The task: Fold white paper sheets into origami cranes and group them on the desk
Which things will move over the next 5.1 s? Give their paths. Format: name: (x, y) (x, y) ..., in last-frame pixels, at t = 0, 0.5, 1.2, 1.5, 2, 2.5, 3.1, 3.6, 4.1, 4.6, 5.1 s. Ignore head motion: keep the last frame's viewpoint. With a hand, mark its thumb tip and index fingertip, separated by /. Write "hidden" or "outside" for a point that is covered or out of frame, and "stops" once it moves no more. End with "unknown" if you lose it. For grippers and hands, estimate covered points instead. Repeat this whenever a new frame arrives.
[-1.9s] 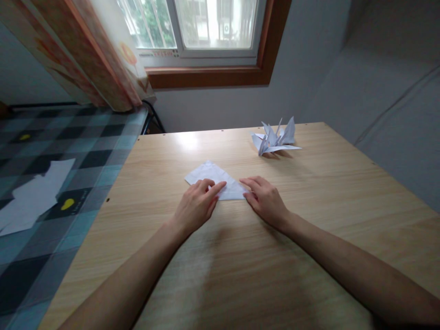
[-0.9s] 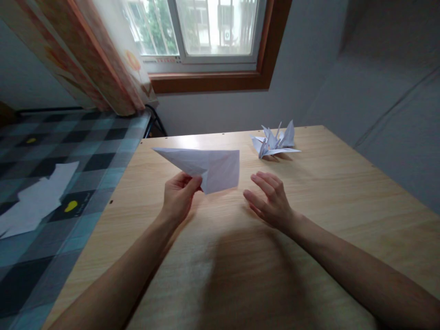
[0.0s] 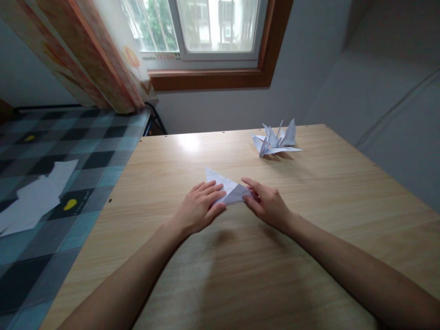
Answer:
left hand: (224, 205)/(226, 197) (219, 206)/(230, 195) (227, 212)/(230, 194) (227, 212)/(230, 195) (222, 201)/(220, 202) (217, 184)/(212, 199) (212, 184)/(207, 197) (238, 213)/(225, 175) (238, 216)/(223, 173) (238, 218)/(226, 175) (221, 202)/(220, 172)
right hand: (246, 196)/(240, 181) (244, 204)/(234, 201) (253, 201)/(254, 205) (251, 201)/(253, 205) (262, 188)/(253, 182) (257, 194)/(240, 179) (232, 190)/(233, 192) (233, 188)/(235, 189) (226, 203)/(226, 188) (231, 194)/(238, 177) (243, 188)/(235, 179)

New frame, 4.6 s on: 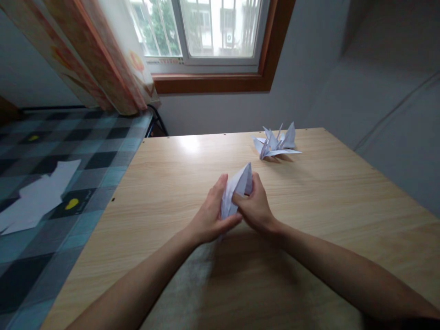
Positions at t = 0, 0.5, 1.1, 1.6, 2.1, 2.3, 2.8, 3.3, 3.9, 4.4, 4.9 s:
white paper sheet being folded: (235, 192) (232, 196) (232, 199) (232, 200) (226, 193) (226, 193) (226, 190) (226, 192) (229, 196) (232, 198) (232, 198)
left hand: (238, 218)/(227, 176) (222, 202)/(221, 173) (221, 204)/(227, 201) (225, 216)/(229, 202) (231, 216)/(223, 204) (227, 213)/(223, 205) (216, 204)/(221, 207) (215, 194)/(214, 197) (223, 203)/(226, 197) (223, 209)/(229, 195) (224, 212)/(228, 195)
right hand: (232, 195)/(239, 178) (243, 189)/(236, 179) (235, 202)/(229, 185) (230, 219)/(230, 183) (233, 214)/(235, 206) (237, 206)/(240, 206) (234, 207)/(243, 206) (236, 197)/(237, 197) (228, 222)/(228, 222) (247, 191)/(237, 187) (247, 189)/(240, 182)

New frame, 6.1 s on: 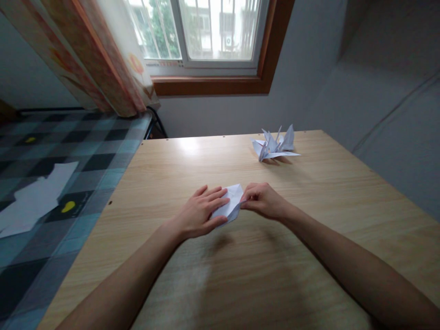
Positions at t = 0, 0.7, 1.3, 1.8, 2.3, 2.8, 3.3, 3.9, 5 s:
left hand: (225, 219)/(230, 203) (224, 221)/(231, 195) (226, 220)/(230, 200) (218, 213)/(226, 184) (223, 212)/(223, 202) (220, 203)/(214, 209) (221, 206)/(216, 214) (218, 208)/(221, 202) (214, 201)/(215, 173)
right hand: (238, 207)/(242, 209) (240, 199)/(240, 196) (245, 207)/(239, 208) (238, 225)/(242, 215) (249, 203)/(246, 202) (250, 194)/(247, 197) (227, 215)/(228, 205) (234, 213)/(230, 208) (236, 211)/(229, 209)

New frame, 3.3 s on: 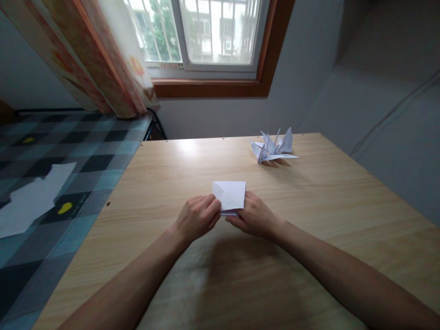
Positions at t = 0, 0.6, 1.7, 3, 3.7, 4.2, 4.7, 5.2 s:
white paper sheet being folded: (229, 197) (226, 196) (225, 201) (222, 202) (222, 203) (228, 197) (227, 193) (232, 195)
left hand: (220, 208)/(215, 215) (217, 209)/(220, 204) (213, 203)/(214, 175) (211, 193)/(215, 189) (212, 192)/(214, 195) (222, 204)/(222, 206) (226, 212)/(231, 203) (221, 213)/(229, 215)
right hand: (226, 217)/(226, 206) (232, 214)/(229, 210) (235, 213)/(228, 210) (228, 231)/(219, 214) (228, 233)/(219, 217) (224, 232)/(219, 210) (232, 214)/(231, 217) (241, 201)/(242, 208)

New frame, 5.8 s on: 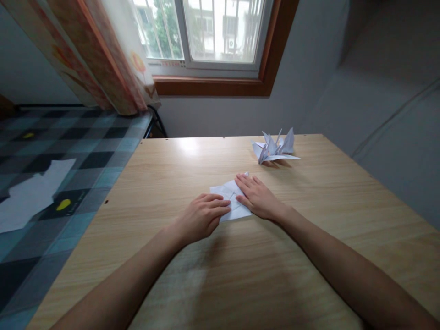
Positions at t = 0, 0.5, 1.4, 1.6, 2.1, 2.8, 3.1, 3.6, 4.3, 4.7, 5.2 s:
white paper sheet being folded: (232, 199) (232, 198) (231, 200) (230, 200) (230, 200) (230, 200) (222, 186) (225, 199) (228, 196) (225, 194) (224, 191)
left hand: (221, 214)/(232, 213) (222, 215)/(232, 213) (222, 211)/(224, 191) (218, 212)/(231, 202) (227, 219)/(229, 208) (231, 227)/(228, 205) (213, 197)/(214, 202) (216, 195)/(209, 183) (224, 213)/(229, 201) (223, 212)/(220, 203) (215, 199)/(217, 195)
right hand: (237, 196)/(233, 180) (234, 207)/(229, 186) (245, 194)/(236, 194) (243, 202)/(233, 197) (237, 198)/(235, 181) (239, 193)/(241, 177) (237, 192)/(244, 170) (237, 203)/(232, 198) (231, 208)/(227, 208) (232, 214)/(241, 215) (233, 204)/(238, 209)

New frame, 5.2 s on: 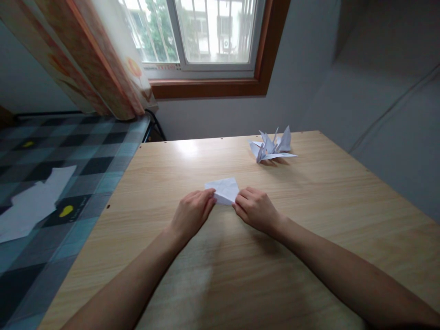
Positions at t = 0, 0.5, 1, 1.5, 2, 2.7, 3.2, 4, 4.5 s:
white paper sheet being folded: (223, 192) (224, 194) (228, 202) (227, 203) (225, 201) (227, 201) (226, 204) (229, 198) (229, 198)
left hand: (215, 200)/(216, 196) (216, 206)/(219, 205) (219, 211)/(224, 201) (219, 215)/(226, 202) (224, 219)/(226, 201) (225, 221)/(225, 200) (209, 209)/(223, 189) (224, 216)/(217, 209) (225, 216)/(216, 211)
right hand: (233, 204)/(238, 208) (232, 212)/(230, 214) (249, 194)/(234, 184) (242, 202)/(235, 203) (231, 204)/(228, 205) (241, 200)/(232, 189) (233, 222)/(240, 214) (243, 196)/(236, 191) (237, 222)/(233, 200)

